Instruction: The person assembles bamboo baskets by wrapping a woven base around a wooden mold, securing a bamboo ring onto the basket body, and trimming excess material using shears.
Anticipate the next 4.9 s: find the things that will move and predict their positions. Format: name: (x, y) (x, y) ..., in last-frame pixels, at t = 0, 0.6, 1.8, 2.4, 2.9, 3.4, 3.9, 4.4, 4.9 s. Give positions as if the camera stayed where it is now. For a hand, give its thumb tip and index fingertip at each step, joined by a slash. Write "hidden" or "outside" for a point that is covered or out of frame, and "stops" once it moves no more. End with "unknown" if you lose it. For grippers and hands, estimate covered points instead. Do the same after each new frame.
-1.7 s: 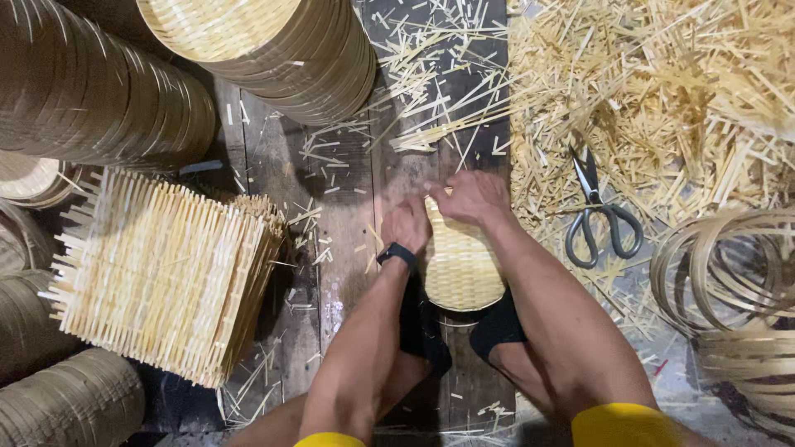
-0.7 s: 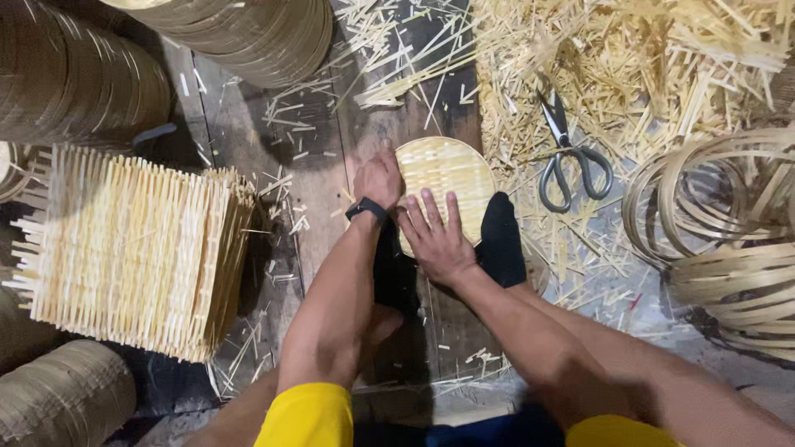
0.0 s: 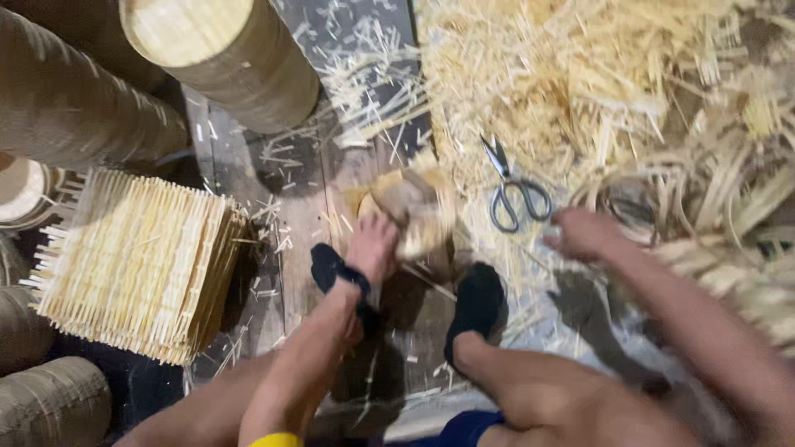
round woven bamboo basket: (405, 214) (414, 215) (422, 214) stops
round wooden mold with handle: (407, 204) (419, 211) (427, 211) (424, 214) (432, 213) (427, 216) stops
black metal shears: (511, 185) (515, 205) (468, 195) (480, 197) (472, 193) (471, 200) (478, 196) (477, 194) (466, 193)
left hand: (389, 251)/(394, 228) (438, 226)/(406, 188) (440, 235)/(414, 185) (441, 233)/(410, 186) (453, 218)/(414, 189) (448, 238)/(422, 194) (439, 238)/(417, 187) (431, 239)/(413, 183) (443, 233)/(417, 185)
right hand: (543, 236)/(550, 217) (522, 236)/(524, 223) (484, 207)/(497, 194) (489, 208)/(510, 198) (484, 205)/(503, 190) (486, 208)/(498, 199) (492, 205)/(498, 202) (500, 205)/(506, 192) (488, 192)/(493, 183)

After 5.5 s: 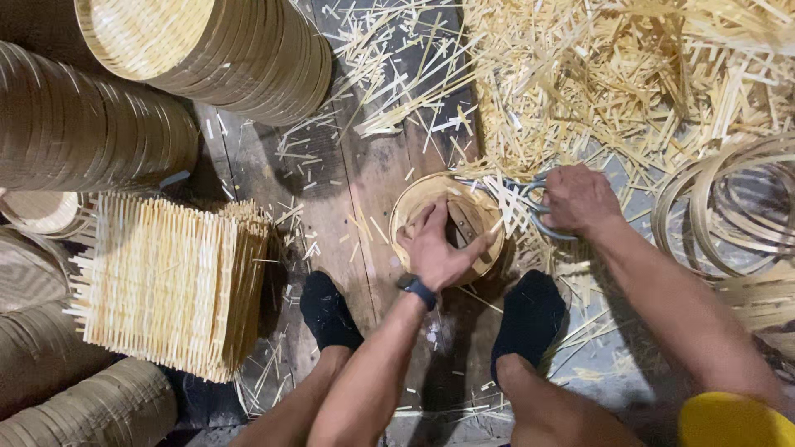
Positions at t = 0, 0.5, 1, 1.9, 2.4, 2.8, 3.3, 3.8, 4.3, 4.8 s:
round woven bamboo basket: (447, 228) (446, 232) (445, 224) (460, 217) (474, 217) (477, 230) (474, 245) (459, 242) (446, 232) (469, 227)
round wooden mold with handle: (456, 227) (453, 232) (447, 223) (464, 221) (474, 222) (478, 234) (474, 245) (458, 247) (452, 256) (471, 254)
black metal shears: (519, 194) (518, 191) (631, 204) (659, 178) (702, 153) (612, 158) (595, 161) stops
left hand: (482, 245)/(443, 194) (476, 258)/(464, 210) (464, 227)/(420, 193) (485, 253)/(451, 195) (467, 188)/(435, 151) (491, 184)/(482, 171) (490, 194)/(481, 187) (419, 226)/(409, 223) (431, 233)/(429, 212) (432, 250)/(432, 224)
right hand: (546, 201)/(559, 194) (550, 196)/(558, 188) (624, 217)/(643, 221) (672, 176)/(681, 179) (688, 149)/(726, 166) (593, 199)/(615, 181) (516, 222)/(522, 224) (496, 221)/(515, 194) (456, 234)/(455, 210) (483, 242)/(489, 211)

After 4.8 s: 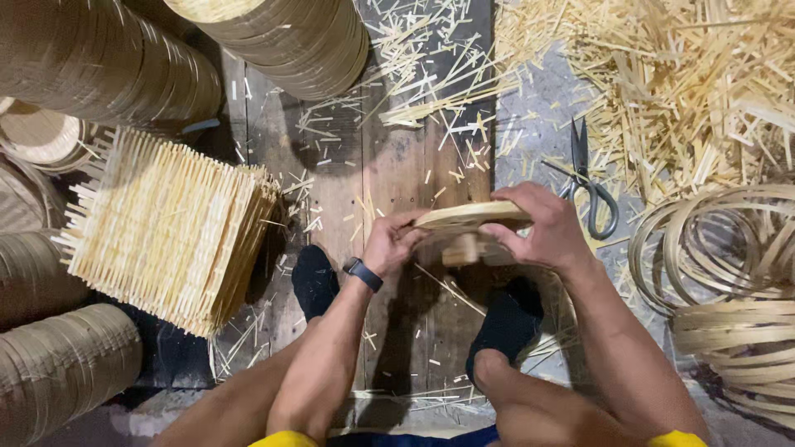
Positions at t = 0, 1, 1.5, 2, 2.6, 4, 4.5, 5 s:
round woven bamboo basket: (472, 216) (471, 228) (478, 216) (481, 200) (456, 221) (455, 230) (436, 218) (436, 222)
round wooden mold with handle: (470, 242) (468, 251) (475, 239) (480, 174) hidden hidden (447, 195) (456, 230)
left hand: (431, 234)/(435, 210) (447, 242)/(454, 219) (450, 224)/(450, 196) (455, 202)/(450, 178) (414, 184)/(410, 188) (431, 207)/(410, 185) (382, 174)/(388, 164) (403, 207)/(412, 202)
right hand: (486, 230)/(496, 202) (479, 245)/(481, 210) (478, 221)/(502, 193) (502, 218)/(514, 193) (459, 205)/(480, 177) (452, 224)/(476, 169) (474, 246)/(479, 229) (461, 225)/(463, 221)

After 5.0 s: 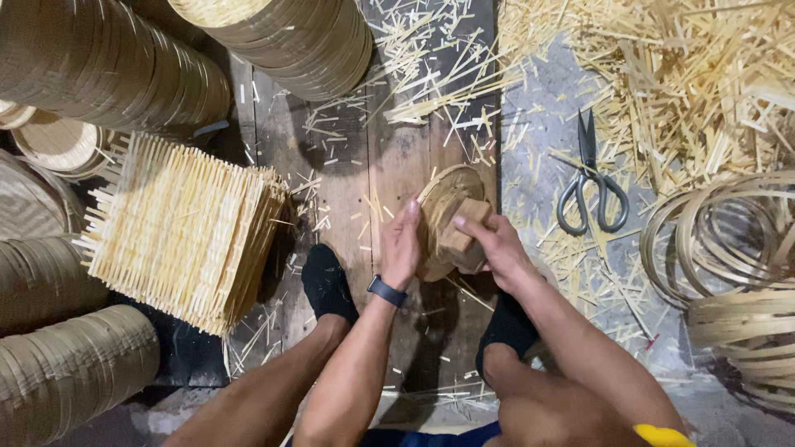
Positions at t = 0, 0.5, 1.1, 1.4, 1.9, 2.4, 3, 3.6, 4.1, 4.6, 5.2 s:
round woven bamboo basket: (440, 219) (425, 218) (422, 203) (421, 207) (422, 211) (419, 206) outside outside outside outside outside
round wooden mold with handle: (460, 226) (584, 205) (581, 218) (583, 220) (582, 222) (579, 218) (575, 215) (576, 215) (579, 218) (514, 197) (451, 202)
square woven bamboo mat: (181, 231) (181, 231) (181, 231) (181, 231) (181, 231) (181, 231) (181, 231) (181, 231) (181, 231) (181, 231) (130, 259)
left hand: (407, 205)/(416, 200) (374, 193)/(378, 193) (477, 210)/(458, 191) (375, 218)/(358, 208) (370, 195)/(369, 194) (429, 256)/(430, 231) (250, 5)/outside (229, 1)/outside (235, 9)/(252, 18) (443, 176)/(433, 166) (245, 234)/(188, 208)
right hand: (465, 221)/(467, 217) (564, 214)/(622, 192) (560, 225)/(609, 205) (560, 225)/(609, 208) (558, 230)/(608, 210) (556, 224)/(606, 205) (551, 222)/(603, 202) (551, 224)/(603, 199) (554, 223)/(608, 200) (567, 192)/(562, 189) (501, 250)/(498, 253)

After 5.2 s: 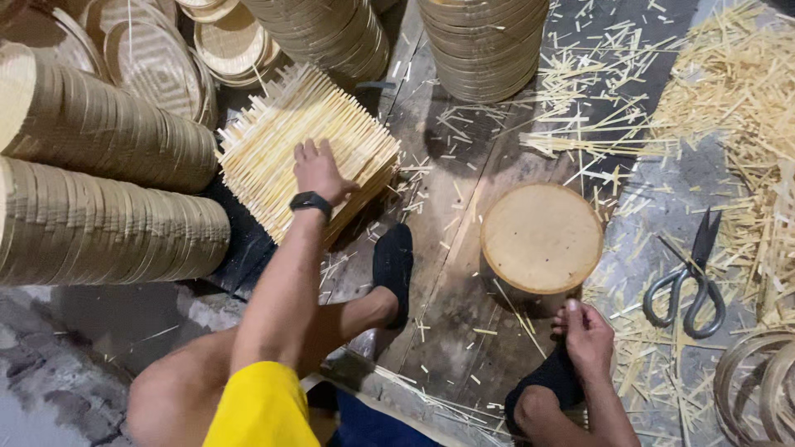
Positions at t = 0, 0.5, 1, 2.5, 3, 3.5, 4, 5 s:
square woven bamboo mat: (308, 149) (353, 100) (564, 244) (546, 244) stops
thin bamboo ring: hidden hidden hidden (652, 364) (556, 360) (551, 286) (547, 275) (539, 247)
left hand: (357, 180)/(325, 138) (359, 163)/(361, 147) (492, 231)/(477, 216) (608, 239)/(624, 254) (550, 209)/(533, 270) (508, 194)/(513, 211) (499, 188)/(512, 216) (486, 219)/(481, 213)
right hand: (571, 302)/(564, 304) (607, 295)/(588, 295) (594, 276)/(600, 268) (663, 316)/(694, 282) (543, 267)/(549, 263) (660, 262)/(629, 266) (663, 256)/(623, 268) (603, 265)/(608, 262)

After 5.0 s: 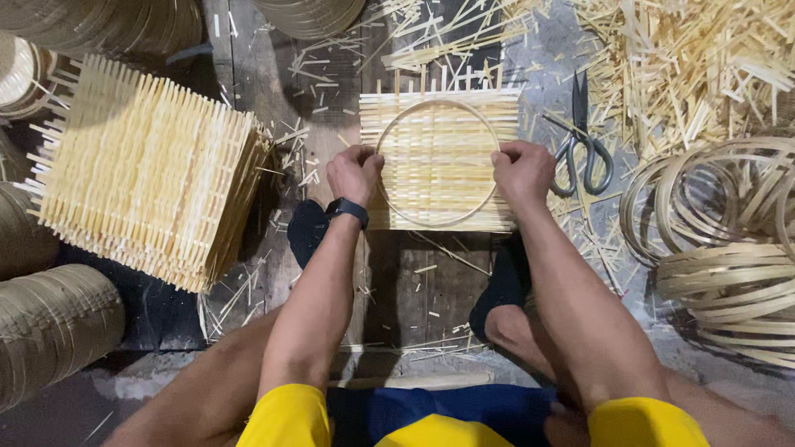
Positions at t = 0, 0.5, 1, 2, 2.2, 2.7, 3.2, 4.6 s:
black metal shears: (580, 137) (580, 137) (580, 137) (580, 137) (580, 137) (580, 137) (580, 137) (558, 151)
square woven bamboo mat: (440, 156) (440, 156) (440, 156) (458, 135) (464, 136) (445, 153) (449, 157) (446, 145)
thin bamboo ring: (439, 163) (438, 162) (439, 161) (456, 155) (458, 152) (445, 159) (453, 161) (439, 157)
left hand: (378, 156)/(371, 151) (380, 151)/(369, 148) (380, 153)/(371, 151) (447, 98)/(443, 97) (443, 89)/(441, 91) (445, 96)/(431, 108) (471, 96)/(449, 101) (454, 178)/(407, 123)
right hand: (498, 156)/(501, 151) (496, 159)/(501, 153) (499, 158)/(505, 154) (411, 215)/(414, 176) (424, 195)/(440, 156) (473, 96)/(480, 110) (481, 110)/(495, 119) (547, 189)/(565, 180)

